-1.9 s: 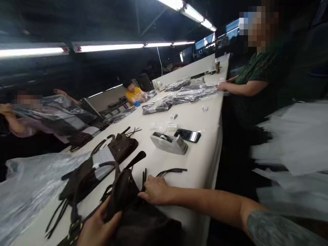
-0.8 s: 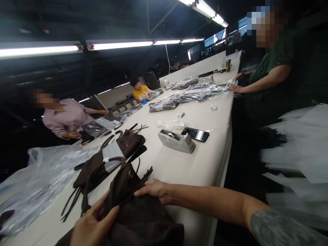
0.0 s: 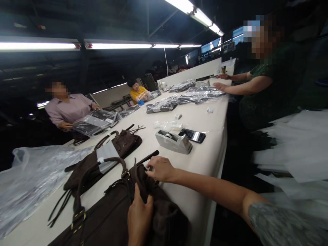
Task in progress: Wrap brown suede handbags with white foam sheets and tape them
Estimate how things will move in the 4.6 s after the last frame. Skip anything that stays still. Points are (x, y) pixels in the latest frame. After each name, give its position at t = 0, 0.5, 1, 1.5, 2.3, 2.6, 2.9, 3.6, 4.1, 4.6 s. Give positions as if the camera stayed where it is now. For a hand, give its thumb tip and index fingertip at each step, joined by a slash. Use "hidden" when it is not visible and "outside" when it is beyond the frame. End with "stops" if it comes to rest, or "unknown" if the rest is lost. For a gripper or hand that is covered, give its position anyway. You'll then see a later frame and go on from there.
brown suede handbag: (114, 222) (111, 224) (111, 225) (111, 227) (110, 228) (108, 229) (110, 226) (110, 231) (117, 225) (117, 223)
left hand: (148, 194)/(137, 184) (145, 195)/(138, 183) (145, 194)/(139, 183) (144, 194)/(138, 183) (144, 195)/(138, 182) (144, 193)/(137, 181) (144, 193)/(137, 180) (148, 186)/(142, 179) (148, 184)/(139, 178) (154, 174)/(139, 175)
right hand: (148, 173)/(148, 171) (145, 177)/(143, 173) (145, 176)/(141, 173) (143, 177)/(140, 173) (144, 173)/(139, 172) (139, 168)/(137, 167) (145, 176)/(144, 179) (141, 185)/(147, 189) (180, 221)/(164, 203) (169, 243)/(177, 241)

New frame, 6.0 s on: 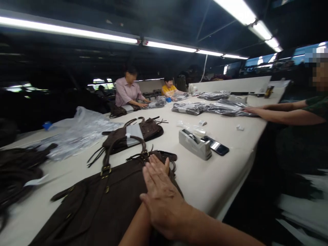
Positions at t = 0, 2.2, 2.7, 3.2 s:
brown suede handbag: (105, 208) hidden hidden (137, 215)

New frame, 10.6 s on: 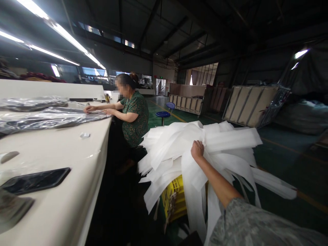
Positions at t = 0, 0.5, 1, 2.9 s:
white foam sheet strip: (193, 179) (182, 168) (116, 203) hidden
right hand: (195, 146)/(194, 143) (178, 126)/(177, 123) (97, 167)/(101, 165) outside

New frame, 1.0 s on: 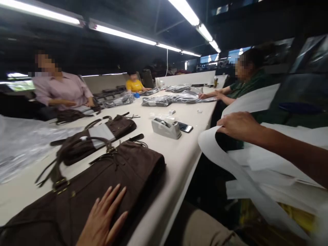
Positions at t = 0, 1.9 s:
brown suede handbag: (92, 198) (52, 183)
white foam sheet strip: (225, 161) (164, 196)
left hand: (123, 213)/(125, 192) (27, 161)/(24, 169)
right hand: (219, 130)/(223, 130) (198, 180)/(184, 164)

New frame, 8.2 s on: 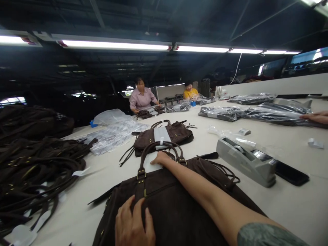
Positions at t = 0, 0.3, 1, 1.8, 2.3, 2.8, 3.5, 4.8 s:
white foam sheet strip: hidden (164, 144) (164, 185) (179, 205) (182, 215) outside (177, 241) (177, 223)
left hand: (146, 210)/(145, 201) (150, 211)/(147, 201) (152, 207)/(145, 196) (165, 228)/(178, 210) (170, 235)/(184, 216) (175, 237)/(181, 225) outside (171, 211)/(165, 202)

